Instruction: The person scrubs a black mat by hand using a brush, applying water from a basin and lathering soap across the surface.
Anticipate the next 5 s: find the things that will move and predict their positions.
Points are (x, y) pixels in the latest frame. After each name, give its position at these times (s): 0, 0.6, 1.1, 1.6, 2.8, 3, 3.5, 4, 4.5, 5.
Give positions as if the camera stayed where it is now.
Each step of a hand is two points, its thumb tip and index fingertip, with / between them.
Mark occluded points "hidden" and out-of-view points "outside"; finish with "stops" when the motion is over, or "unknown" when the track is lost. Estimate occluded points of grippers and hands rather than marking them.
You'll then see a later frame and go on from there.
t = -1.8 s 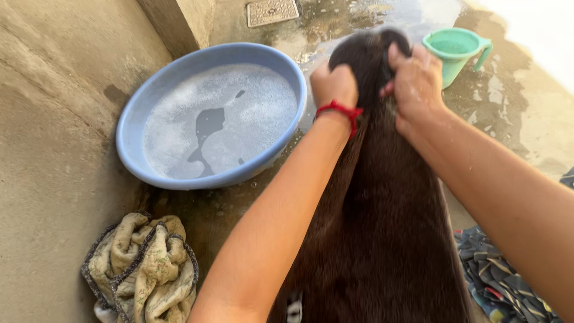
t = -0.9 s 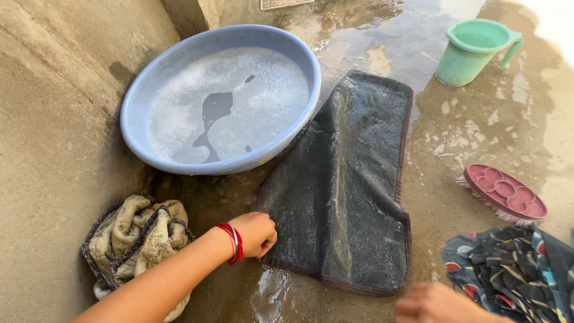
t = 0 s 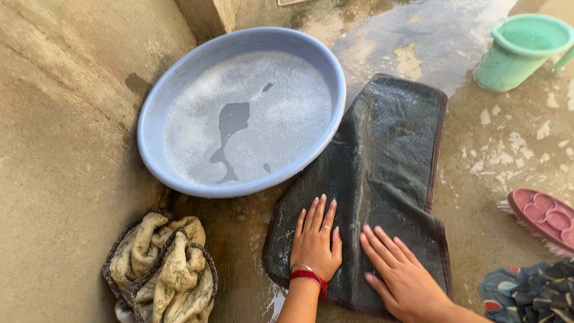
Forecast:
black mat: (372, 193) (374, 192) (370, 188) (378, 189) (409, 191) (405, 185) (422, 211) (418, 210) (403, 199) (403, 199)
left hand: (336, 229)/(332, 200) (340, 230)/(336, 200) (456, 259)/(414, 241) (459, 269)/(430, 246) (354, 166)/(325, 153) (357, 165)/(322, 150) (401, 198)/(383, 173) (369, 146)/(363, 133) (343, 221)/(326, 193) (340, 223)/(325, 196)
right hand: (370, 268)/(366, 232) (419, 130)/(456, 119) (431, 116)/(450, 111) (458, 110)/(473, 96) (403, 134)/(363, 108) (398, 131)/(379, 117) (443, 175)/(438, 154) (448, 136)/(461, 123) (384, 224)/(380, 187) (396, 218)/(393, 184)

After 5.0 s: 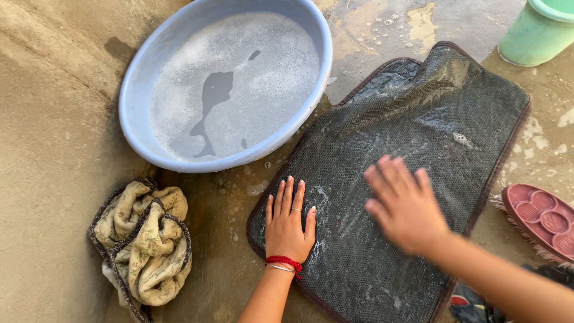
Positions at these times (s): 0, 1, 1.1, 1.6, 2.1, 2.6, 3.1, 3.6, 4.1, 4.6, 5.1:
pink oval scrub brush: (542, 221) (542, 221) (542, 221) (461, 186) (383, 185) (385, 180) (392, 175) (388, 189) (392, 204) (402, 193) (394, 213)
right hand: (370, 209)/(372, 173) (414, 197)/(410, 165) (463, 178)/(477, 146) (454, 210)/(472, 158) (383, 213)/(370, 177) (386, 210)/(371, 171) (393, 207)/(375, 167) (387, 224)/(367, 184) (395, 237)/(370, 195) (403, 226)/(380, 187) (398, 243)/(371, 209)

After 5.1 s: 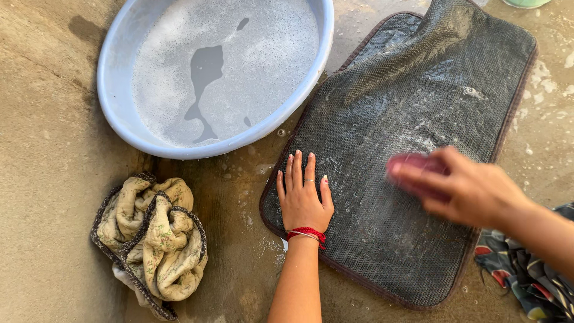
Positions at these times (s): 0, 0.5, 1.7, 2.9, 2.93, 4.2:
pink oval scrub brush: (420, 176) (389, 254) (423, 232) (427, 190) (436, 174) (403, 199)
right hand: (419, 206)/(389, 176) (407, 275)/(365, 245) (435, 263)/(398, 239) (430, 221)/(395, 191) (435, 208)/(404, 176) (402, 225)/(388, 185)

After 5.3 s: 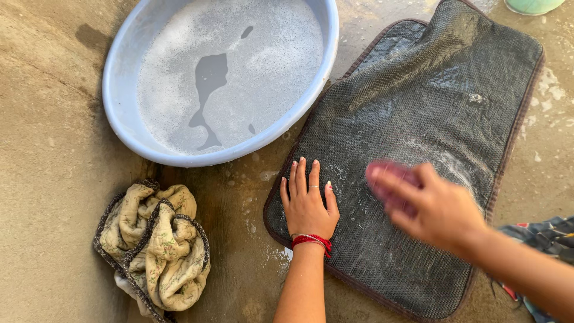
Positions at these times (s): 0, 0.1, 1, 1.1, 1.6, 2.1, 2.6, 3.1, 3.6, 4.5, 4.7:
pink oval scrub brush: (395, 188) (376, 244) (401, 148) (393, 147) (394, 131) (406, 134) (359, 196) (348, 255) (342, 244) (346, 242) (375, 281)
left hand: (327, 185)/(314, 162) (327, 185)/(314, 162) (328, 186)/(315, 163) (328, 186)/(315, 163) (327, 186)/(315, 163) (309, 214)/(302, 182) (301, 215)/(291, 182) stops
right hand: (396, 217)/(374, 174) (387, 265)/(354, 223) (395, 179)/(379, 141) (385, 175)/(375, 136) (384, 160)/(375, 123) (391, 164)/(386, 126) (367, 219)/(337, 183) (362, 269)/(327, 232) (356, 262)/(325, 223) (364, 274)/(328, 237) (395, 302)/(362, 275)

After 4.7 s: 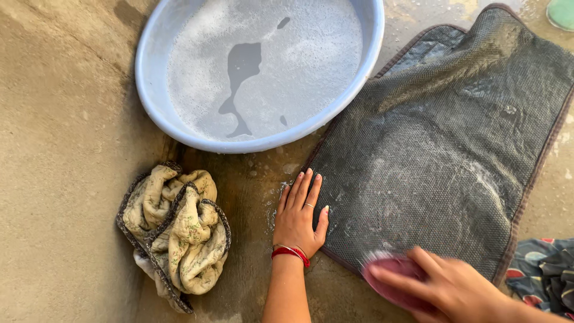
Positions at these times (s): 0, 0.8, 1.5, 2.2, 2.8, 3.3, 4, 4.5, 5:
pink oval scrub brush: (398, 280) (454, 298) (462, 302) (391, 250) (386, 225) (380, 293) (377, 223) (358, 249) (357, 211)
left hand: (325, 208)/(319, 174) (326, 209)/(319, 176) (326, 209)/(319, 176) (326, 208)/(320, 175) (327, 208)/(320, 176) (324, 207)/(319, 176) (297, 198)/(287, 176) stops
right hand: (418, 301)/(386, 273) (464, 317)/(426, 298) outside/(436, 309) (404, 275)/(367, 254) (396, 249)/(363, 220) (396, 307)/(355, 273) (387, 248)/(355, 213) (364, 269)/(329, 225) (362, 236)/(339, 192)

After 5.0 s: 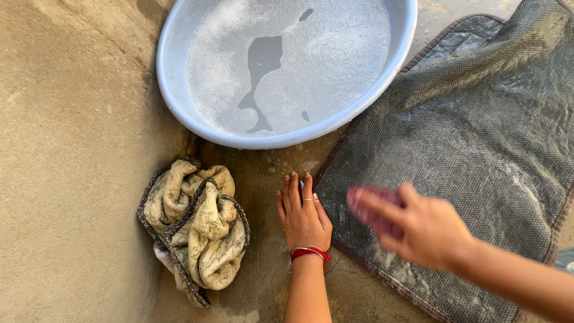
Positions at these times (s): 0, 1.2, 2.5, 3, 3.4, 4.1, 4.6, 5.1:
pink oval scrub brush: (377, 210) (368, 252) (363, 223) (353, 186) (383, 140) (379, 136) (373, 176) (357, 230)
left hand: (315, 197)/(308, 175) (315, 197)/(309, 175) (292, 198)/(278, 179) (294, 200)/(280, 180) (293, 200)/(280, 180) (301, 209)/(294, 183) (295, 208)/(291, 182) (293, 210)/(289, 182)
right hand: (382, 236)/(359, 191) (380, 276)/(345, 231) (372, 242)/(336, 200) (360, 213)/(338, 169) (373, 173)/(361, 130) (372, 164)/(365, 121) (377, 200)/(345, 177) (364, 247)/(324, 219)

